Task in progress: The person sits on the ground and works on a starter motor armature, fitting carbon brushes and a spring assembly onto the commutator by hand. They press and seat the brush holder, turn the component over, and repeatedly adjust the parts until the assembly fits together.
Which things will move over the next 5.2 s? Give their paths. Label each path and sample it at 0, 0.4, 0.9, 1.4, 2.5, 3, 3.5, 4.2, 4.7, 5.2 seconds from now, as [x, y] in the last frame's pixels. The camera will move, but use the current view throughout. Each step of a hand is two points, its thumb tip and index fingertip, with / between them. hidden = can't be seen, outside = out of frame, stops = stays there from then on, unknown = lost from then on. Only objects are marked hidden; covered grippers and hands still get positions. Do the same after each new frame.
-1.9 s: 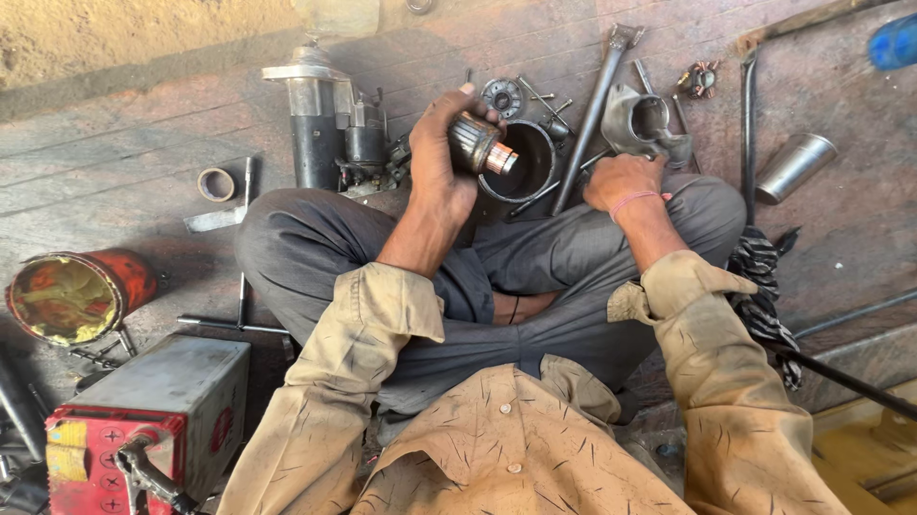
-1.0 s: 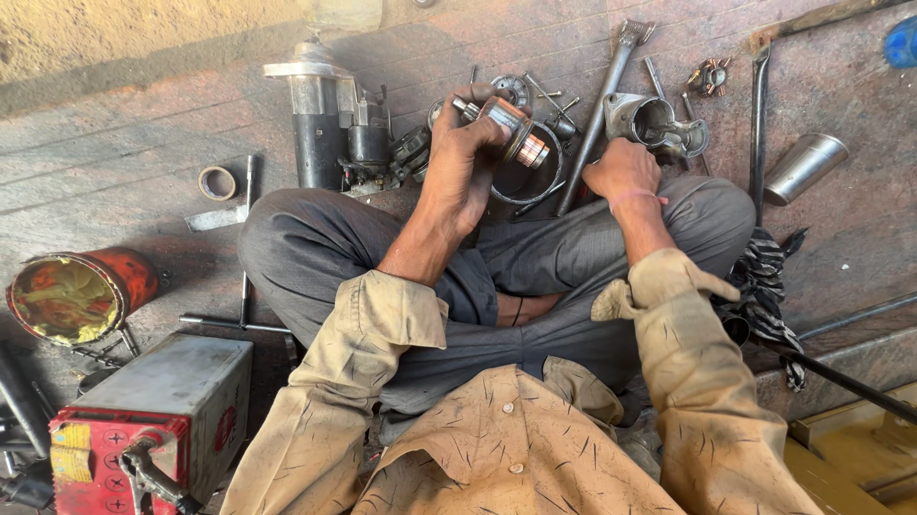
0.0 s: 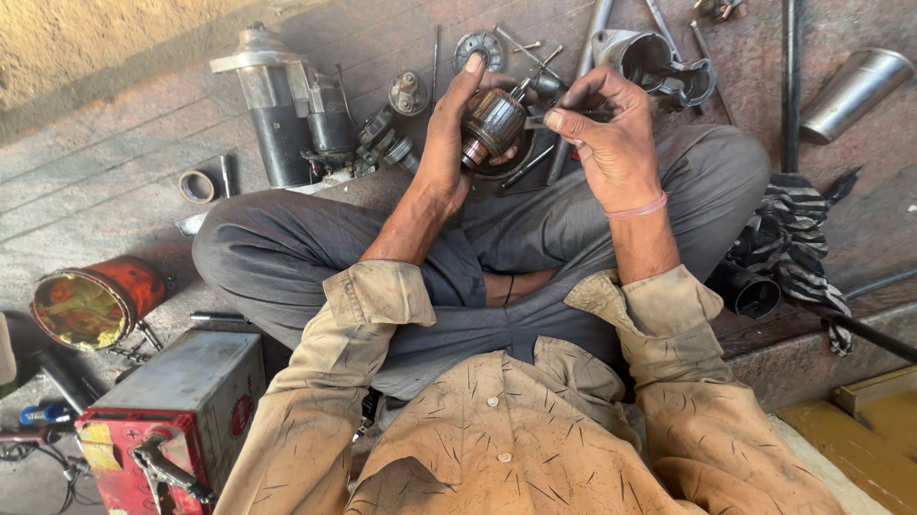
thin hacksaw blade piece: [562, 122] [561, 77] [555, 86] [550, 93] [554, 92] [554, 91] [554, 95] [568, 88] [576, 84] [581, 96]
left hand: [470, 61]/[511, 83] [467, 62]/[519, 89] [479, 67]/[511, 87] [470, 70]/[526, 94] [460, 75]/[522, 104] [462, 80]/[527, 101] [474, 79]/[532, 95] [486, 90]/[527, 73] [477, 82]/[529, 87] [508, 95]/[525, 68]
right hand: [550, 115]/[571, 98] [534, 107]/[586, 51] [528, 106]/[558, 96] [520, 116]/[579, 58] [521, 120]/[586, 64] [523, 114]/[595, 56] [525, 119]/[595, 57] [530, 113]/[606, 57] [531, 114]/[610, 60] [547, 114]/[634, 61]

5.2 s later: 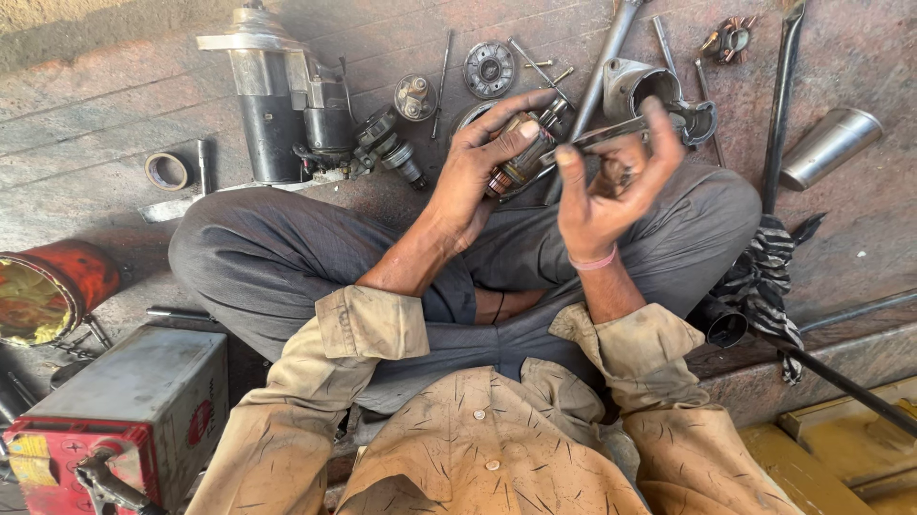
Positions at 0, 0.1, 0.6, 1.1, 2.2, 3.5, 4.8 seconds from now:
thin hacksaw blade piece: [602, 136] [588, 142] [597, 138] [597, 132] [598, 134] [584, 129] [572, 130]
left hand: [530, 127]/[547, 100] [529, 122]/[551, 100] [512, 111]/[543, 126] [510, 115]/[541, 130] [520, 119]/[547, 120] [513, 121]/[539, 128] [510, 121]/[536, 130]
right hand: [565, 148]/[658, 109] [555, 154]/[645, 110] [558, 153]/[644, 115] [554, 152]/[643, 116] [556, 144]/[648, 109] [545, 142]/[627, 95] [539, 147]/[614, 98]

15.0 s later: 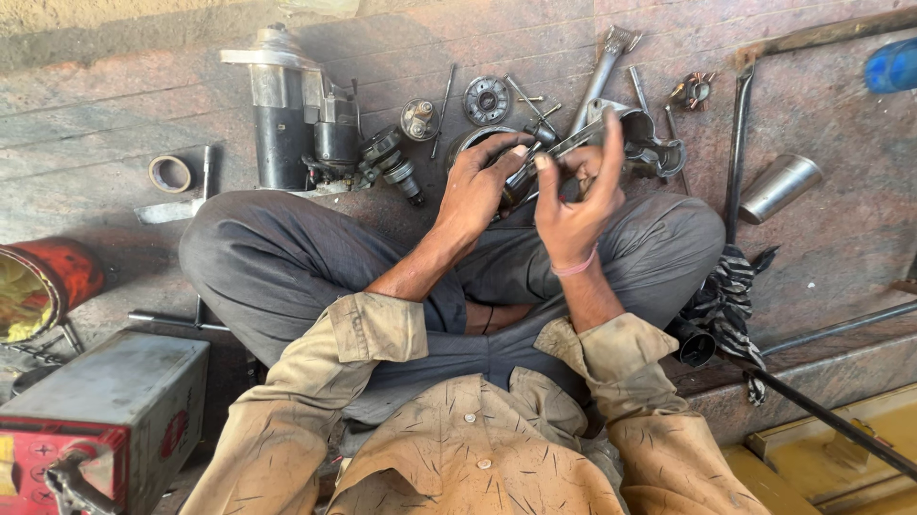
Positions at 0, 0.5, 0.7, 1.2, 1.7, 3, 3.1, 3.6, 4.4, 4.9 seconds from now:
thin hacksaw blade piece: [576, 140] [574, 147] [559, 157] [576, 145] [567, 154] [581, 149] [581, 149] [560, 156] stops
left hand: [518, 153]/[532, 143] [509, 152]/[536, 140] [513, 148]/[538, 134] [507, 150]/[520, 145] [513, 149]/[523, 153] [512, 154]/[520, 159] [513, 154]/[520, 159] [514, 152]/[521, 154] [514, 151]/[518, 153] [503, 139]/[516, 153]

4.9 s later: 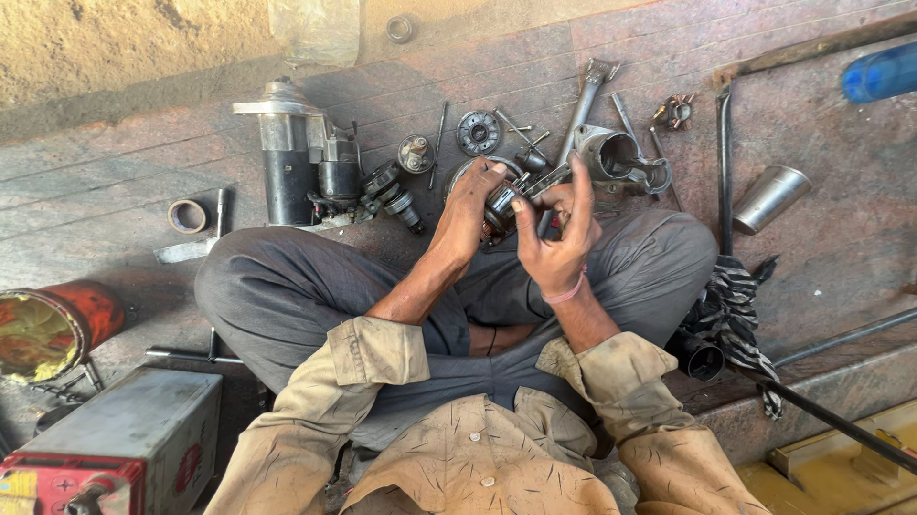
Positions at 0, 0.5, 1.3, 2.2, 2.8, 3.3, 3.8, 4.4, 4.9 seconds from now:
left hand: [495, 169]/[509, 180] [492, 165]/[506, 179] [495, 163]/[497, 180] [482, 157]/[503, 170] [483, 154]/[502, 167] [486, 160]/[495, 171] [492, 158]/[495, 173] [487, 168]/[486, 161] [506, 171]/[497, 165]
right hand: [525, 191]/[589, 148] [524, 192]/[586, 149] [522, 190]/[582, 149] [523, 187]/[584, 143] [515, 192]/[576, 151] [517, 188]/[580, 149] [517, 190]/[572, 148] [514, 181]/[567, 137] [518, 182]/[574, 138]

